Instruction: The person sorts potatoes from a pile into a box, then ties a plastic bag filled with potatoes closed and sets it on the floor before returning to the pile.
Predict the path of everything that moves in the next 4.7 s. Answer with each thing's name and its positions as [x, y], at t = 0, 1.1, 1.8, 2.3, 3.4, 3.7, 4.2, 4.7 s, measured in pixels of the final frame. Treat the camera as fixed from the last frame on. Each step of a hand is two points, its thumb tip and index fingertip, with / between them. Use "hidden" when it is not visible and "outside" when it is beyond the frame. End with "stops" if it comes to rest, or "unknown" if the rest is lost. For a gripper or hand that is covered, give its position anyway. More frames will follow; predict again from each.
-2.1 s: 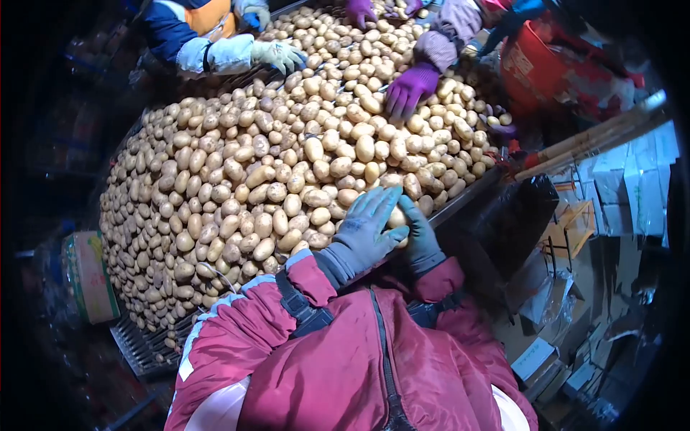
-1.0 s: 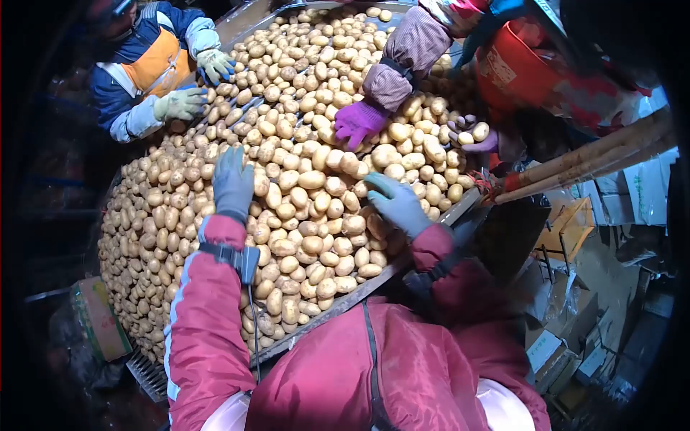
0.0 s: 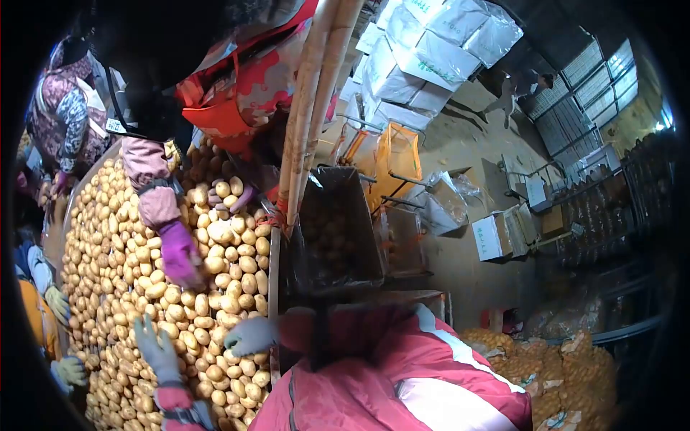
oblong yellow potato: hidden hidden hidden [189, 339] [236, 389] [242, 374] [252, 364] [242, 369]
large pale potato: hidden hidden hidden hidden [200, 385] [221, 365] [183, 364] [183, 364]
left hand: [164, 334]/[148, 315] [175, 352]/[152, 346] [173, 397]/[162, 392] [164, 395]/[144, 386] [198, 405]/[188, 392] [199, 408]/[194, 402] [190, 388]/[169, 380] [158, 383]/[142, 379]
right hand: [236, 355]/[231, 349] [214, 311]/[210, 310] [181, 331]/[171, 318] [178, 329]/[180, 339] [213, 389]/[209, 387] [217, 369]/[216, 370] [239, 359]/[223, 358] [225, 367]/[218, 370]

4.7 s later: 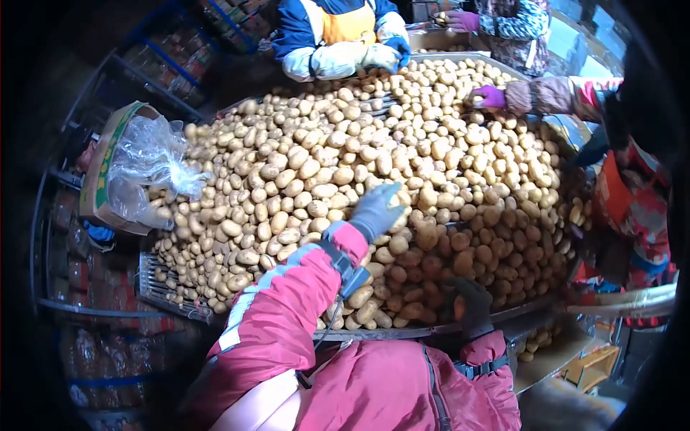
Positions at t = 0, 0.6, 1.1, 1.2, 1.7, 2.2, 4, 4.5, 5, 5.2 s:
white woven plastic sack with red string: hidden hidden [585, 357] [585, 357] [585, 357] [585, 357] hidden outside outside outside
oblong yellow potato: [459, 308] [452, 285] [446, 281] [443, 279] [443, 279] hidden outside outside hidden hidden
left hand: [395, 204]/[389, 183] [371, 182]/[347, 154] [338, 143]/[326, 135] [361, 157]/[344, 145] [387, 220]/[384, 204] [395, 203]/[384, 187] unknown
right hand: [457, 290]/[451, 283] [446, 272]/[439, 264] [442, 262]/[434, 262] [441, 259]/[433, 260] [439, 259]/[433, 259] [435, 258]/[431, 263] outside outside unknown

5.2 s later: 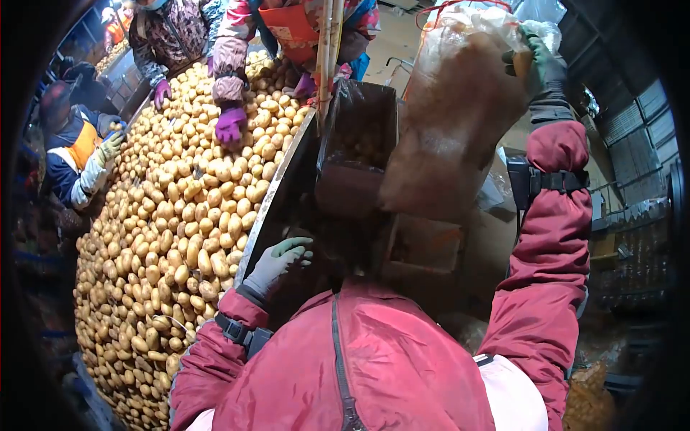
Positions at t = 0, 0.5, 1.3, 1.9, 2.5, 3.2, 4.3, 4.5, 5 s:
white woven plastic sack with red string: [455, 113] [326, 229] [302, 226] [332, 248] [341, 272] [367, 307] [358, 388] [339, 400] [340, 427]
oblong yellow potato: [522, 65] [444, 173] [360, 270] [331, 282] [334, 320] [386, 352] hidden hidden outside
left hand: [301, 250]/[308, 241] [283, 280]/[292, 276] [275, 301]/[280, 300] [273, 294]/[278, 293] [335, 268]/[337, 280] [365, 336]/[362, 334] [401, 387]/[392, 382] [403, 386]/[397, 383] [382, 418]/[385, 415]
right hand: [521, 35]/[516, 34] [451, 145]/[445, 115] [345, 237]/[338, 223] [324, 258]/[322, 260] [338, 297]/[336, 299] [395, 335]/[392, 334] outside outside outside

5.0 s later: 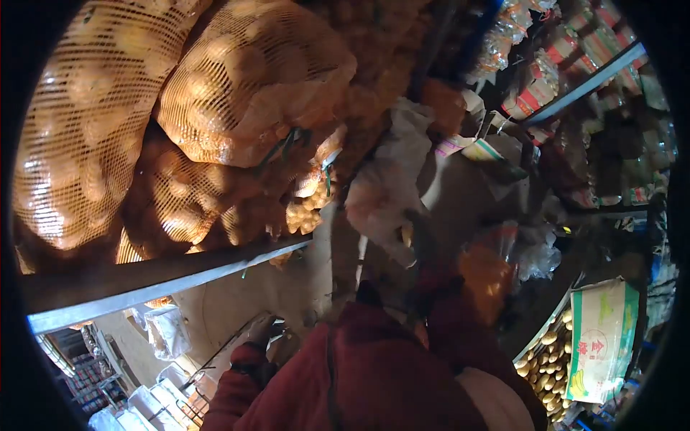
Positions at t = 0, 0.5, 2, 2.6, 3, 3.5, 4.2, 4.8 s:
white woven plastic sack with red string: [383, 205] [392, 178] [433, 218] [433, 218] [433, 218] [433, 218] [452, 207] [463, 195]
oblong yellow potato: [406, 234] [397, 167] [444, 282] [455, 287] [453, 275] hidden hidden hidden
left hand: [285, 330]/[283, 321] [288, 346]/[287, 341] [325, 287]/[326, 284] [420, 210]/[423, 209] [440, 188]/[437, 190] [450, 201]/[452, 193] [453, 216]/[452, 216] [452, 224]/[448, 223]
right hand: [405, 209]/[402, 208] [398, 145]/[392, 148] [451, 252]/[445, 248] [458, 274]/[452, 268] [462, 265]/[455, 262] [461, 261]/[454, 259] [469, 241]/[467, 239] [484, 195]/[487, 199]

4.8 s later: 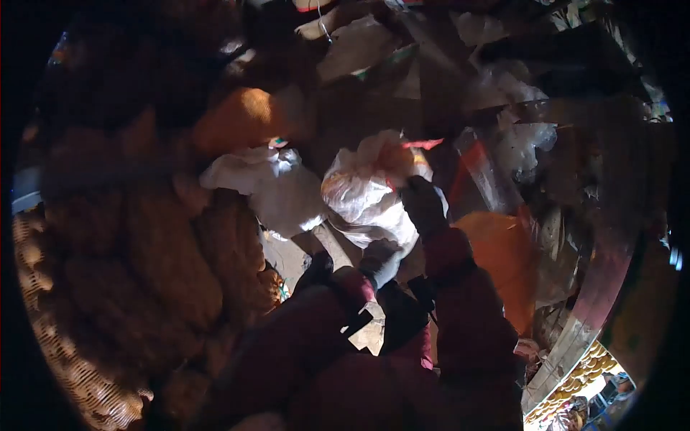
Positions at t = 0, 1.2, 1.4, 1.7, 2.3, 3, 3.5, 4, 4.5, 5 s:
white woven plastic sack with red string: [375, 192] [375, 237] [372, 237] [381, 234] [390, 259] [385, 264] [381, 263] [386, 257] [390, 259] [396, 268]
left hand: [399, 253]/[394, 256] [342, 219]/[352, 217] [332, 215]/[344, 210] [366, 244]/[366, 223] [385, 253]/[385, 245] [387, 269]/[394, 263] [393, 274]/[388, 261] [372, 264]/[373, 251] [386, 271]/[387, 266] [284, 230]/[302, 208]
right hand: [398, 192]/[407, 183] [401, 262]/[405, 261] [398, 263]/[400, 265] [396, 265]/[402, 266] [403, 253]/[398, 251] [413, 275]/[406, 268] [398, 288]/[392, 281] [401, 280]/[401, 285] [398, 289]/[401, 291] [418, 285]/[421, 288]

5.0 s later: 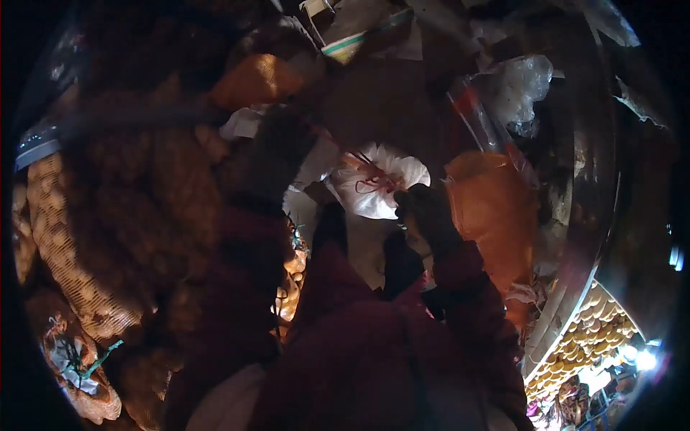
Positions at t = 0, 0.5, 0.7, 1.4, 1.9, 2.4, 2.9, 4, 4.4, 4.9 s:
white woven plastic sack with red string: [377, 181] [382, 181] [385, 181] [377, 186] [372, 189] [376, 192] [384, 193] [396, 214] [423, 216] [356, 59]
left hand: [275, 127]/[289, 114] [389, 186]/[394, 188] [384, 190]/[389, 192] [352, 195]/[359, 181] [352, 187]/[350, 172] [338, 186]/[339, 181] [362, 180]/[360, 163] [350, 170]/[350, 162] [358, 196]/[360, 184] [271, 34]/[276, 22]
right hand: [399, 198]/[404, 204] [395, 205]/[395, 208] [405, 199]/[399, 204] [390, 205]/[388, 198] [388, 205]/[388, 206] [406, 204]/[404, 210] [409, 205]/[408, 213] [430, 245]/[435, 244] [475, 244]/[478, 240] [462, 32]/[460, 33]

